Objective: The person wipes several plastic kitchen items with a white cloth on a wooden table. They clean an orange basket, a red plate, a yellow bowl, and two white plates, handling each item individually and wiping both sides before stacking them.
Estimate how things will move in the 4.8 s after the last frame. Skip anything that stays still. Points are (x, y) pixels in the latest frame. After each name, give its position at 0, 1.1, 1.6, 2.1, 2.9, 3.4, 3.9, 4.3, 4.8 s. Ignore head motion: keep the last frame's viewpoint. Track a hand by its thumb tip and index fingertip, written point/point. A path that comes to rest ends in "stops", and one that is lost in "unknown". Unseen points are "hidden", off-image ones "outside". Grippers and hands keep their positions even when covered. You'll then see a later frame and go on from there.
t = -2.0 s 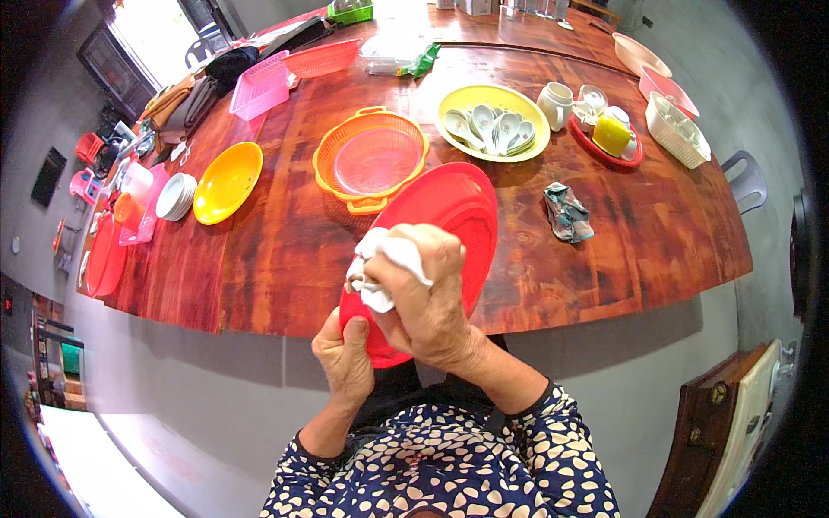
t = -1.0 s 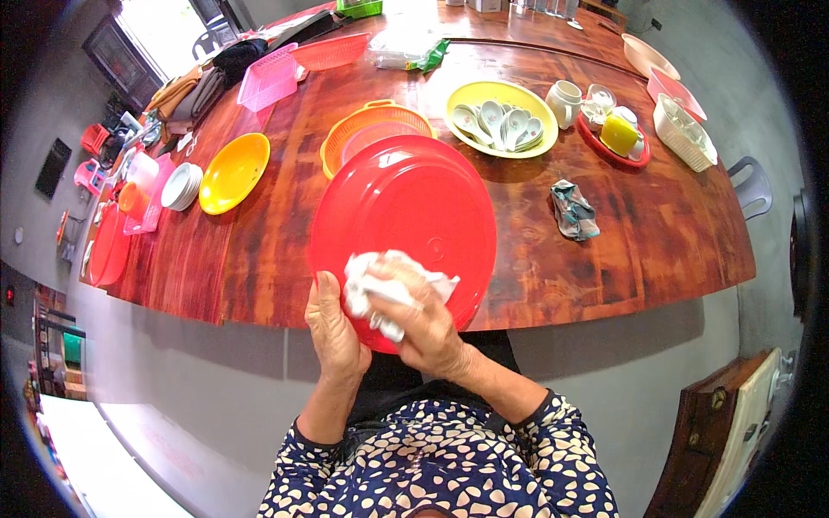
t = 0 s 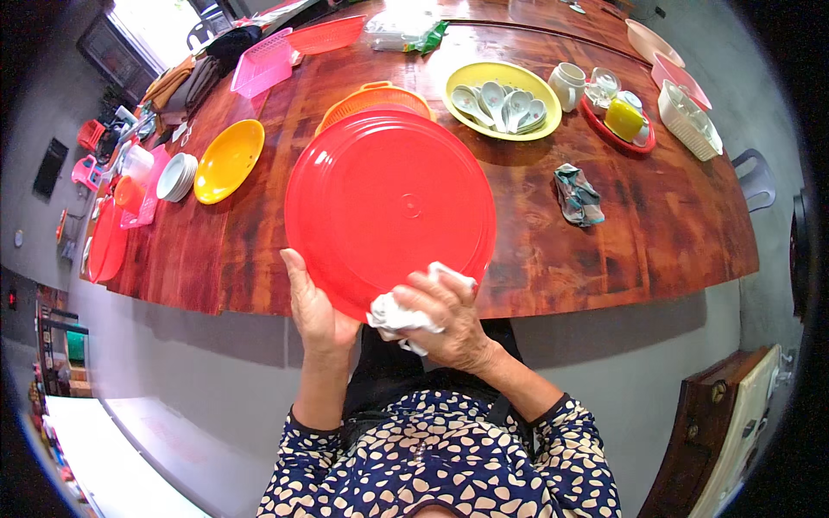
red plastic plate with gold center: (390, 214) (416, 263) (440, 281) (421, 274) (407, 252) (433, 256) (421, 267) (427, 272) (412, 240)
white cloth: (408, 311) (505, 195) (398, 234) (489, 190) (489, 206) (369, 288) (493, 173) (419, 189) (467, 245)
left hand: (282, 250)/(322, 219) (366, 304)/(361, 265) (402, 314)/(387, 277) (388, 315)/(372, 278) (361, 291)/(340, 257) (323, 282)/(371, 275) (337, 281)/(377, 262) (335, 283)/(362, 264) (316, 260)/(349, 233)
right hand: (403, 330)/(398, 319) (497, 203)/(496, 189) (402, 258)/(393, 223) (475, 194)/(477, 180) (484, 221)/(492, 195) (374, 307)/(358, 283) (479, 184)/(483, 157) (436, 209)/(424, 175) (464, 264)/(470, 233)

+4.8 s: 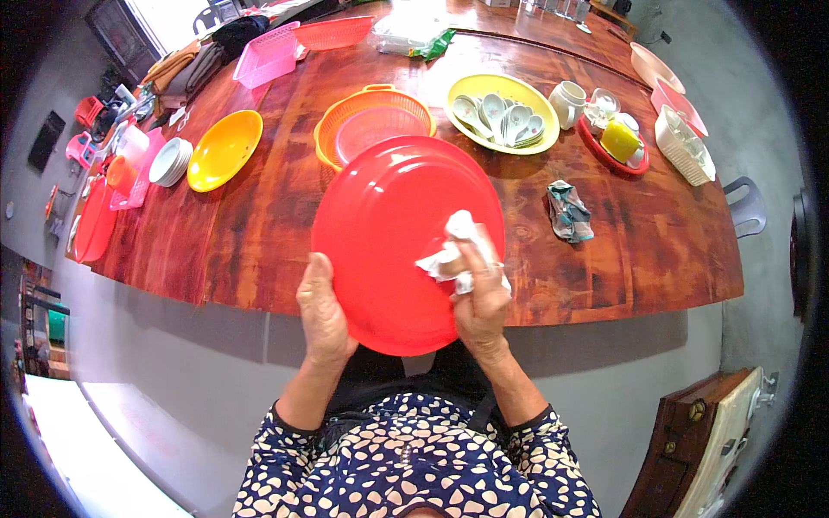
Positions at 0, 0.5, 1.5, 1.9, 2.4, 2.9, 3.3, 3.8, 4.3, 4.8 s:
red plastic plate with gold center: (407, 243) (395, 230) (411, 234) (392, 231) (399, 240) (418, 250) (421, 265) (407, 254) (339, 206) (354, 174)
white cloth: (460, 253) (422, 327) (538, 228) (444, 251) (454, 200) (359, 240) (436, 171) (384, 190) (414, 285) (451, 245)
left hand: (311, 256)/(345, 232) (297, 239)/(333, 213) (348, 273)/(332, 247) (330, 268)/(313, 249) (341, 270)/(329, 248) (334, 267)/(342, 246) (339, 274)/(352, 259) (327, 274)/(330, 254) (267, 249)/(268, 236) (285, 205)/(290, 195)
right hand: (456, 271)/(464, 241) (417, 346)/(420, 328) (537, 231)/(527, 225) (442, 280)/(447, 241) (457, 233)/(448, 193) (364, 276)/(349, 240) (433, 192)/(437, 148) (392, 219)/(384, 183) (423, 280)/(419, 265) (443, 215)/(430, 217)

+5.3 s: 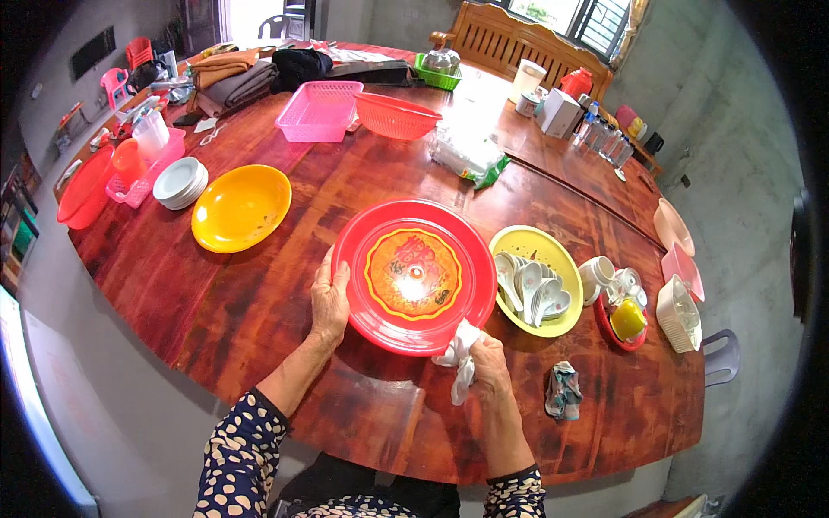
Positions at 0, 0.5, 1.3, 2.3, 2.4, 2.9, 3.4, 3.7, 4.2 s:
white cloth: (460, 356) (466, 352) (427, 407) (333, 346) (318, 343) (383, 357) (363, 371) stops
yellow bowl with flower print: (241, 207) (241, 207) (243, 212) (231, 311) (242, 324) (321, 365) (315, 334) (307, 285) (272, 243)
left hand: (341, 263)/(338, 247) (351, 265)/(346, 251) (242, 238)/(242, 244) (224, 365)/(216, 335) (228, 377)/(221, 347) (272, 400)/(278, 376) (265, 373)/(276, 350) (264, 336)/(273, 317) (214, 306)/(226, 292)
right hand: (460, 330)/(448, 326) (467, 322)/(453, 326) (412, 393)/(411, 398) (309, 363)/(318, 336) (294, 373)/(290, 341) (371, 397)/(379, 356) (411, 506)/(408, 503) (362, 482)/(363, 477) (321, 394)/(329, 391)

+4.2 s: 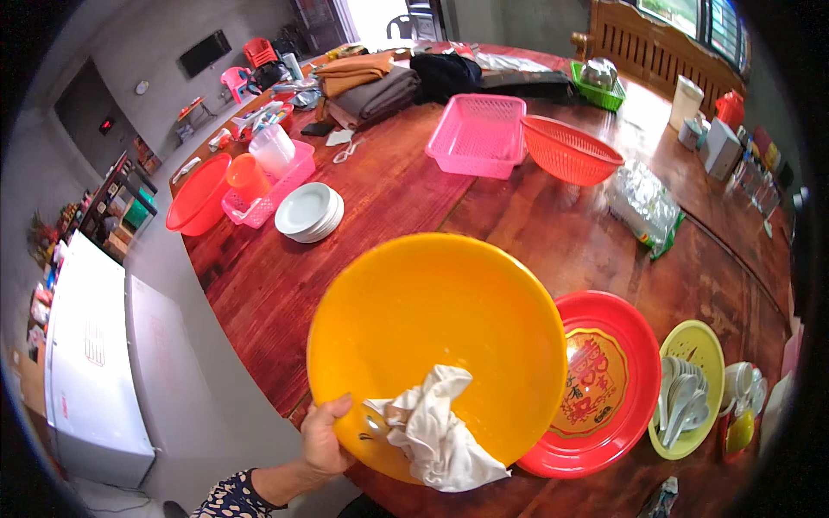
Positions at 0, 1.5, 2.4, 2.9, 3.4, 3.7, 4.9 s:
white cloth: (434, 430) (434, 430) (434, 430) (351, 355) (318, 331) (394, 295) (376, 290)
yellow bowl with flower print: (437, 356) (346, 225) (269, 313) (245, 315) (227, 310) (221, 340) (241, 350)
left hand: (349, 399)/(366, 374) (290, 254)/(311, 250) (273, 308)/(292, 304) (259, 319)/(274, 314) (246, 310)/(265, 309) (247, 331)/(266, 330) (252, 326)/(275, 327)
right hand: (441, 444)/(450, 441) (384, 393)/(393, 398) (305, 449)/(313, 453) (267, 378)/(266, 353) (250, 337)/(249, 316) (296, 313)/(297, 289) (290, 331)/(294, 302)

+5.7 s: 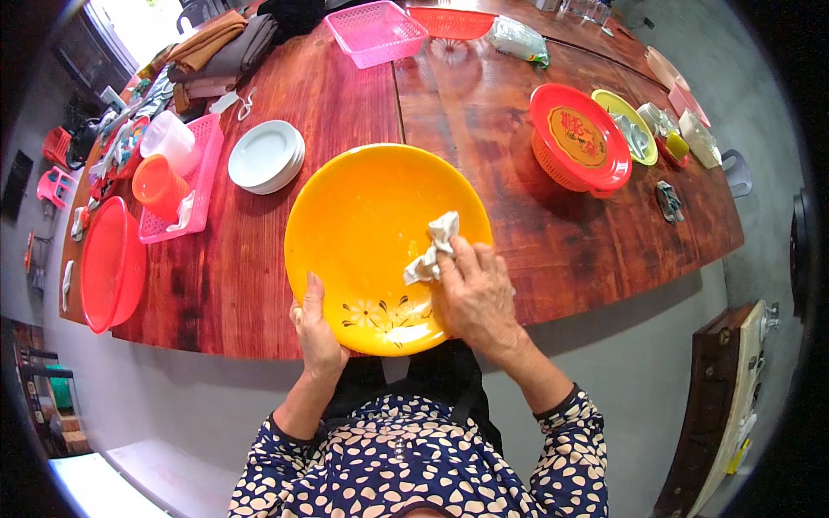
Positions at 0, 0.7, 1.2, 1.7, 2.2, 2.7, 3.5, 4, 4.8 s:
white cloth: (435, 249) (437, 264) (322, 273) (431, 180) (473, 264) (443, 276) (338, 282) (331, 252) (324, 250)
yellow bowl with flower print: (389, 249) (384, 249) (420, 276) (403, 276) (368, 239) (365, 232) (407, 260) (416, 276) (402, 266)
left hand: (309, 277)/(326, 260) (309, 276)/(329, 261) (298, 284)/(343, 260) (329, 289)/(337, 268) (307, 281)/(301, 262) (300, 278)/(296, 258) (305, 295)/(339, 269) (301, 295)/(338, 264) (297, 291)/(329, 259)
right hand: (446, 280)/(446, 252) (443, 289)/(438, 267) (351, 319)/(315, 284) (430, 210)/(434, 165) (458, 260)/(462, 243) (442, 305)/(450, 277) (358, 337)/(338, 305) (357, 305)/(335, 272) (351, 299)/(335, 266)

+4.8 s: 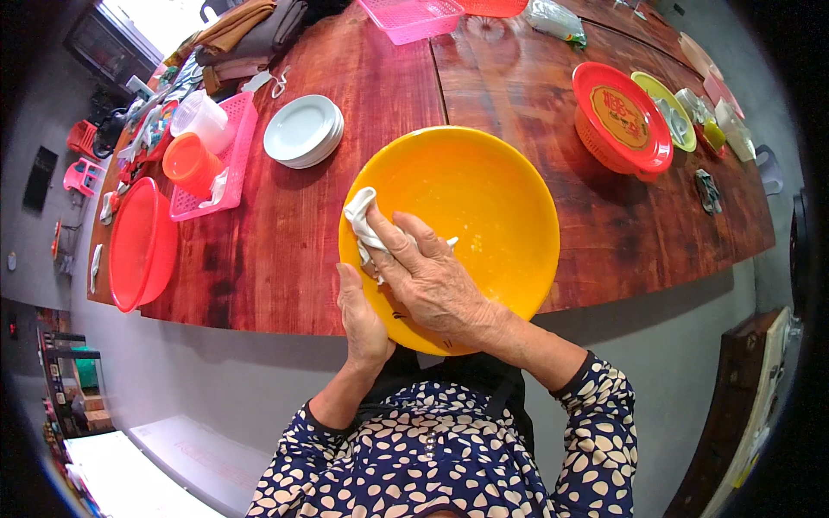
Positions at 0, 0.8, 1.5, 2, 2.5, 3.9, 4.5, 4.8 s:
white cloth: (365, 223) (462, 204) (412, 262) (395, 257) (483, 238) (369, 198) (526, 236) (538, 242)
yellow bowl with flower print: (448, 240) (434, 234) (444, 239) (453, 244) (436, 230) (460, 256) (410, 211) (433, 195)
left hand: (338, 264)/(371, 232) (330, 265)/(355, 237) (339, 268)/(368, 240) (346, 271)/(376, 246) (337, 260)/(357, 233) (364, 259)/(384, 238) (342, 252)/(340, 232) (350, 241)/(349, 219)
right hand: (395, 273)/(378, 237) (469, 247)/(470, 211) (428, 283)/(417, 251) (411, 290)/(394, 260) (491, 261)/(492, 238) (387, 245)/(375, 216) (513, 226)/(523, 214) (512, 229)/(516, 204)

